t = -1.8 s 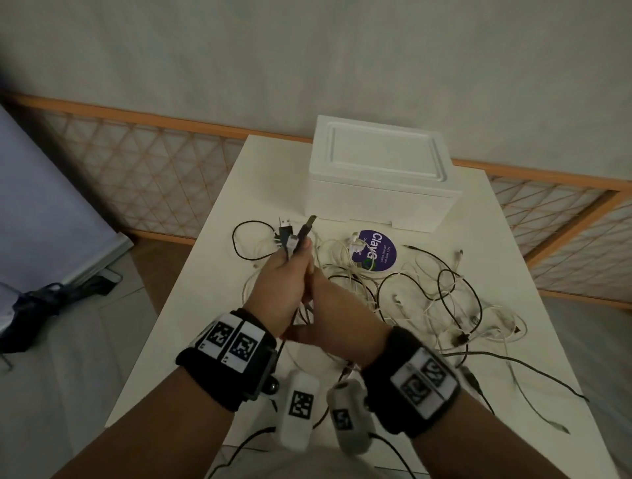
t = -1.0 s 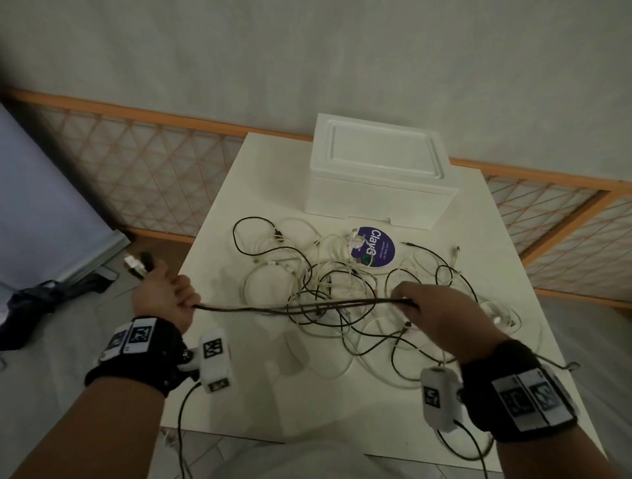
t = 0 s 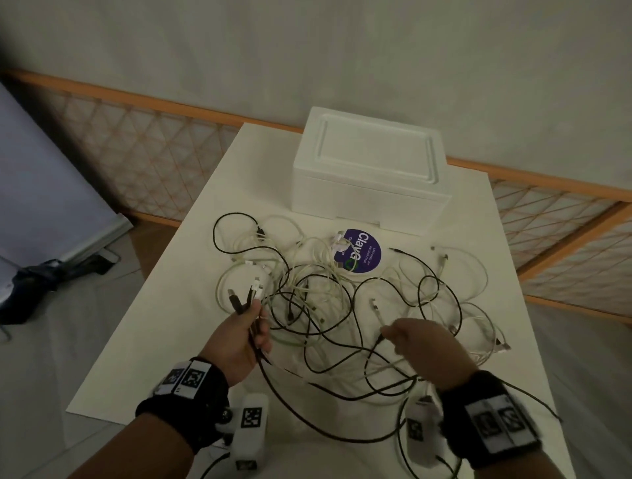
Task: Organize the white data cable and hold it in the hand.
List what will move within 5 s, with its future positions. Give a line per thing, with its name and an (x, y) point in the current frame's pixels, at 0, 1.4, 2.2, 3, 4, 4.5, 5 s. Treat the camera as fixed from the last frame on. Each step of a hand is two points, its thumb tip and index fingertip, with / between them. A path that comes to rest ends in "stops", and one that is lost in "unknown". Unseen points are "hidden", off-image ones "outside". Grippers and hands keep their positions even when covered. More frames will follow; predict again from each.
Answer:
bundle of black and white data cables: (311, 387) (311, 354) (300, 321) (290, 366) (287, 300) (303, 319) (325, 321)
left hand: (258, 300)/(266, 314) (303, 274)/(319, 283) (237, 248)/(234, 261) (278, 282)/(244, 289) (232, 231)/(237, 259) (196, 267)/(202, 287) (185, 274)/(191, 296)
right hand: (379, 328)/(394, 345) (336, 288)/(337, 292) (350, 298)/(351, 300) (360, 286)/(373, 296) (304, 311)/(317, 309) (384, 329)/(407, 337) (448, 326)/(455, 332)

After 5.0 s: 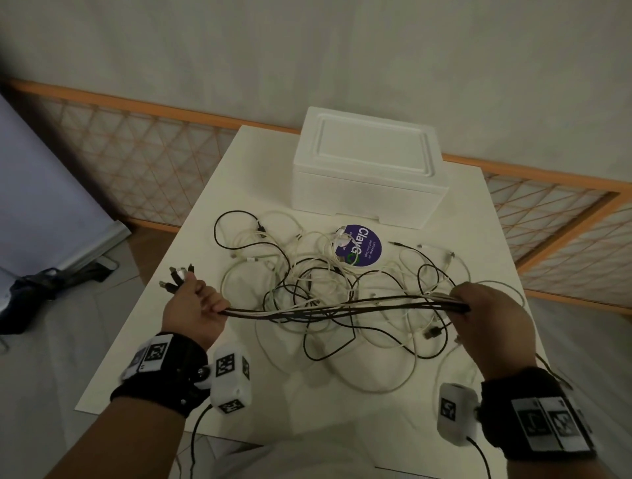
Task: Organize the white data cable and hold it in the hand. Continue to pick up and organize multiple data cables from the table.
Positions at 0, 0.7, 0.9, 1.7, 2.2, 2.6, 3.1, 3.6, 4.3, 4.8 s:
bundle of black and white data cables: (331, 309) (314, 387) (314, 380) (323, 367) (332, 331) (325, 326) (326, 324) (319, 331) (338, 317) (320, 300)
tangled pile of cables: (321, 284) (321, 284) (321, 284) (337, 243) (325, 247) stops
thick white data cable: (375, 391) (375, 391) (404, 322) (414, 189) (370, 240) (336, 273) (346, 230) (327, 227) (362, 240) (327, 253)
left hand: (190, 270)/(198, 290) (250, 294)/(239, 315) (258, 288)/(259, 313) (320, 277)/(327, 287) (294, 255)/(295, 261) (317, 250)/(316, 257) (325, 249)/(323, 256) (309, 251)/(317, 264) (306, 257)/(309, 257) (306, 246)/(306, 251)
right hand: (451, 310)/(458, 315) (403, 352)/(421, 368) (403, 325)/(410, 339) (409, 224)/(418, 196) (407, 255)/(412, 233) (325, 289)/(344, 281) (355, 286)/(357, 283) (346, 250)/(336, 246) (418, 299)/(397, 266) (323, 287)/(333, 282)

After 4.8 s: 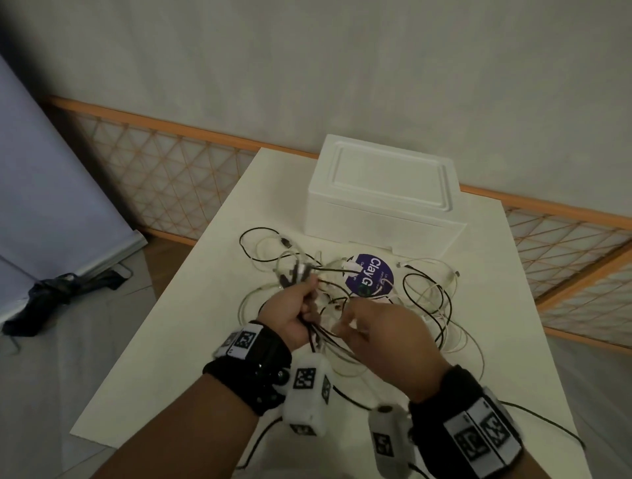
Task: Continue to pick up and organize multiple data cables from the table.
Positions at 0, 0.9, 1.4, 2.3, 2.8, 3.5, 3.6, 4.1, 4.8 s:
bundle of black and white data cables: (326, 338) (324, 379) (282, 355) (263, 368) (269, 382) (258, 390) (259, 396) (261, 399) (278, 393)
thick white data cable: (334, 314) (349, 301) (361, 334) (369, 324) (360, 300) (366, 292) (368, 285) (386, 265) (412, 251)
left hand: (315, 279)/(315, 285) (311, 276)/(331, 296) (210, 281)/(212, 296) (240, 259)/(242, 273) (274, 284)/(269, 292) (226, 287)/(211, 296) (231, 292)/(214, 300) (235, 294)/(227, 301) (259, 285)/(248, 295)
right hand: (329, 330)/(341, 323) (367, 316)/(356, 293) (415, 341)/(415, 344) (411, 315)/(426, 327) (408, 276)/(430, 311) (448, 304)/(437, 304) (459, 292)/(446, 287) (460, 272)/(450, 268) (502, 272)/(476, 259)

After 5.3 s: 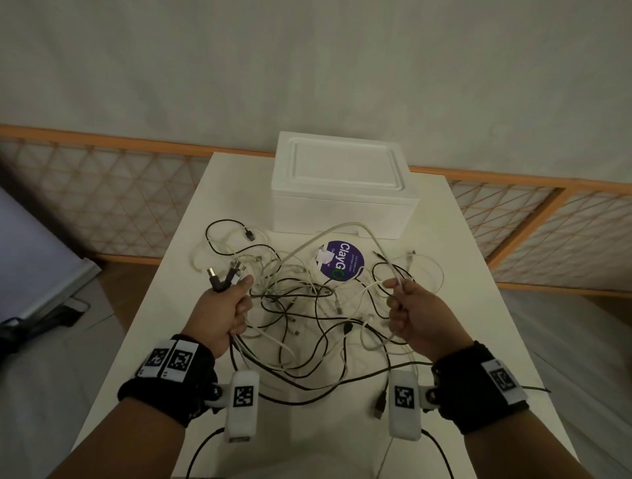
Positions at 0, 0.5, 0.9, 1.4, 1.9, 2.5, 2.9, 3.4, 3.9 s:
bundle of black and white data cables: (276, 377) (269, 374) (269, 326) (280, 331) (262, 388) (265, 395) (294, 350) (286, 359) (280, 348)
thick white data cable: (351, 224) (389, 219) hidden hidden hidden hidden hidden hidden hidden
thin dark data cable: hidden hidden hidden hidden hidden (279, 333) (305, 315) (292, 306) (263, 284)
left hand: (251, 277)/(250, 287) (221, 285)/(225, 292) (249, 243)/(253, 275) (138, 279)/(135, 303) (237, 331)/(235, 336) (269, 323)/(272, 336) (226, 289)/(234, 289) (266, 278)/(278, 278) (269, 281)/(277, 281)
right hand: (396, 288)/(386, 285) (469, 280)/(469, 265) (278, 354)/(276, 327) (377, 334)/(402, 330) (285, 343)/(296, 338) (272, 333)/(290, 341) (376, 328)/(398, 337) (302, 303)/(297, 279) (268, 297)/(261, 286)

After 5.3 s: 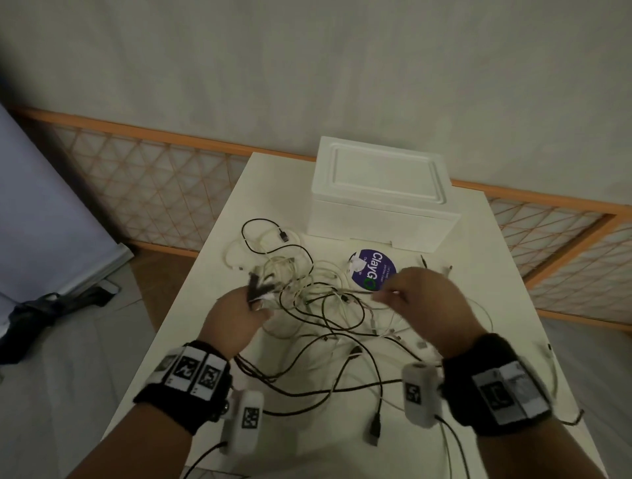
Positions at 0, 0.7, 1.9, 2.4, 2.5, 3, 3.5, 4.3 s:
bundle of black and white data cables: (276, 380) (271, 371) (361, 358) (363, 382) (366, 391) (359, 412) (352, 381) (334, 332)
thin dark data cable: (336, 289) (322, 268) hidden hidden hidden hidden hidden hidden
black data cable: hidden hidden (417, 352) (417, 352) (417, 352) (417, 352) (421, 345) (365, 262)
left hand: (273, 306)/(263, 306) (240, 278)/(222, 287) (360, 283)/(354, 314) (225, 306)/(237, 344) (244, 321)/(250, 353) (271, 334)/(273, 362) (283, 300)/(302, 323) (320, 254)/(331, 264)
right hand: (371, 292)/(381, 298) (402, 257)/(398, 263) (366, 387)/(361, 366) (438, 383)/(457, 373) (443, 386)/(461, 382) (444, 338)/(433, 337) (440, 326)/(433, 330) (370, 267)/(358, 262)

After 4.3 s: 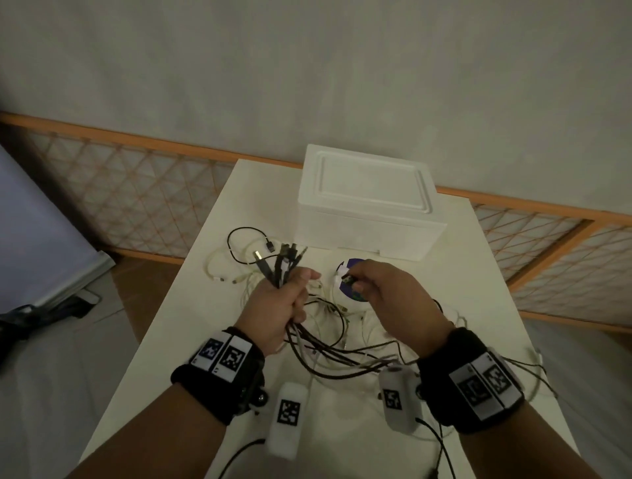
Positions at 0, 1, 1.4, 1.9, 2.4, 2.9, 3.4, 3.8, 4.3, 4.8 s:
bundle of black and white data cables: (321, 351) (312, 336) (290, 344) (317, 369) (295, 337) (311, 366) (320, 369) (305, 365) (290, 354) (281, 338)
black data cable: (351, 283) (322, 303) (337, 291) (337, 281) (317, 266) (377, 187) (397, 264) (380, 233) (319, 294) hidden
left hand: (306, 270)/(317, 280) (286, 253)/(296, 285) (240, 251)/(235, 276) (330, 281)/(332, 285) (262, 243)/(264, 242) (330, 288)/(330, 274) (318, 299)/(309, 301) (280, 292)/(274, 294) (269, 261)/(272, 287) (207, 269)/(207, 294)
right hand: (357, 283)/(345, 278) (323, 315)/(325, 320) (392, 291)/(388, 293) (353, 299)/(331, 291) (362, 291)/(362, 296) (340, 271)/(337, 273) (433, 221)/(418, 229) (414, 279)/(409, 290) (320, 344)/(336, 274) (336, 343)/(331, 334)

